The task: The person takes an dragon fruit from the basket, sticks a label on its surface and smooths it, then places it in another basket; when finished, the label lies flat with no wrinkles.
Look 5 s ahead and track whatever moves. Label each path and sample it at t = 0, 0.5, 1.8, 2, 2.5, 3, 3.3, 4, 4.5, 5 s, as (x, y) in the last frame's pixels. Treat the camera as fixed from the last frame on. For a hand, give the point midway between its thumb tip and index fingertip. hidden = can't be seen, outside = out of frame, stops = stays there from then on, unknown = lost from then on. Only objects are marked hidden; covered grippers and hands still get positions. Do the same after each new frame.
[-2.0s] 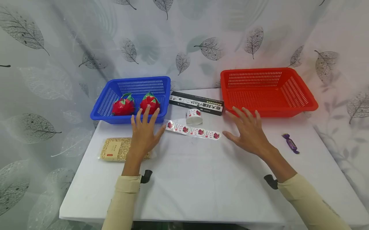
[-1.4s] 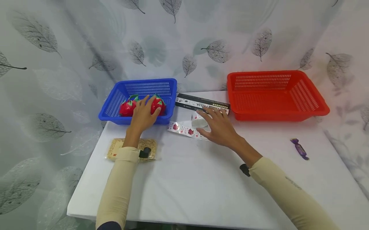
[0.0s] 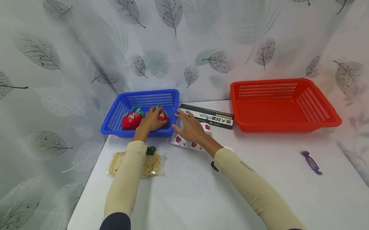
red dragon fruit with green tips: (161, 116) (161, 116) (182, 154) (189, 157) (193, 159) stops
left hand: (166, 115) (165, 115) (188, 153) (194, 156) (199, 156) stops
right hand: (175, 120) (175, 120) (190, 119) (196, 121) (214, 140) (218, 146) (218, 147) (221, 148) (227, 147) (229, 143)

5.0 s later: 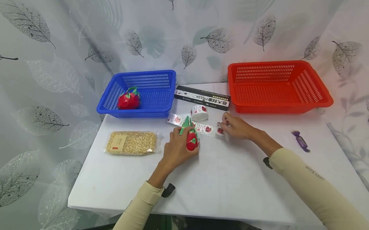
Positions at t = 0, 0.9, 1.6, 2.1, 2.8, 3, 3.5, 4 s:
red dragon fruit with green tips: (191, 140) (188, 139) (185, 145) (185, 145) stops
white sticker label with fruit print: (220, 130) (207, 120) (183, 138) stops
left hand: (197, 137) (192, 137) (181, 132) (181, 134) (182, 131) (182, 130) (184, 132) (184, 137)
right hand: (225, 125) (215, 125) (192, 146) (190, 151) (190, 159) (192, 157) (194, 152) (193, 139)

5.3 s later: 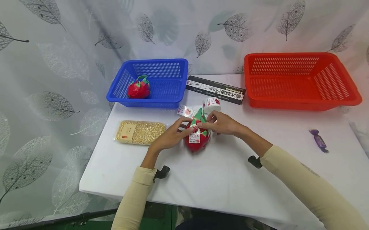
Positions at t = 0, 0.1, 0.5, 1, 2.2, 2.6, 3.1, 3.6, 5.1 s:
red dragon fruit with green tips: (197, 137) (197, 137) (197, 136) (193, 134) (220, 111) (254, 85) (272, 72) (267, 78) (262, 87)
white sticker label with fruit print: (194, 135) (195, 134) (194, 133) (194, 134) (226, 111) (260, 83) (278, 68) (270, 75) (268, 84)
left hand: (194, 125) (194, 128) (194, 130) (185, 133) unknown
right hand: (205, 125) (204, 123) (198, 127) (192, 133) (219, 113) (252, 86) (271, 71) (265, 79) (263, 87)

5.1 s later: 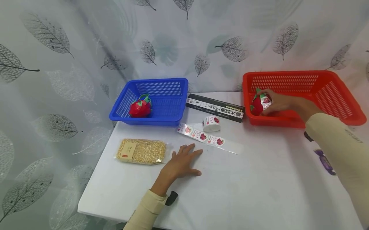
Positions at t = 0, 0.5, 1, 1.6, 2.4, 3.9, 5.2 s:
right hand: (262, 104) (261, 104) (259, 103) (248, 83) (182, 105) (181, 109) (181, 109)

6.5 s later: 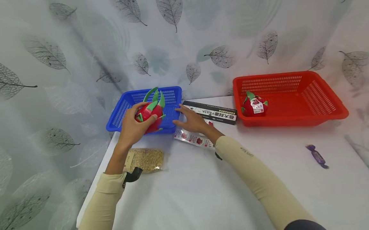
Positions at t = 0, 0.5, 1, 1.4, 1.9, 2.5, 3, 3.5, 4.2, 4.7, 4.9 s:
red dragon fruit with green tips: (150, 116) (183, 147) (190, 151) (192, 151) stops
left hand: (153, 109) (188, 143) (193, 148) (195, 147) (196, 150) stops
right hand: (176, 115) (199, 118) (210, 125) (209, 140) (207, 142) (208, 141) (207, 142) (210, 142) (209, 143) stops

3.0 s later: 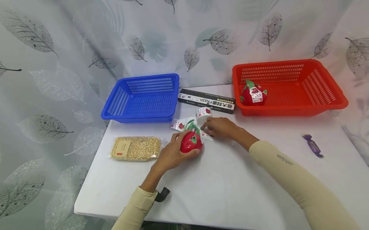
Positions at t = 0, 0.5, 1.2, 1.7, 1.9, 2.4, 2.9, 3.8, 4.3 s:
white sticker label with fruit print: (206, 134) (206, 134) (205, 133) (205, 134) (206, 133) (207, 133) (215, 127) (185, 134) (179, 140)
white backing strip of fruit labels: (202, 134) (202, 133) (202, 132) (202, 132) (202, 132) (203, 133) (204, 132) (181, 122) (181, 122)
left hand: (196, 141) (196, 141) (195, 141) (196, 141) (195, 141) (195, 141) (195, 140) (180, 129) (177, 132)
right hand: (205, 132) (208, 132) (207, 133) (207, 135) (209, 135) (210, 136) (210, 126) (194, 128) (194, 134)

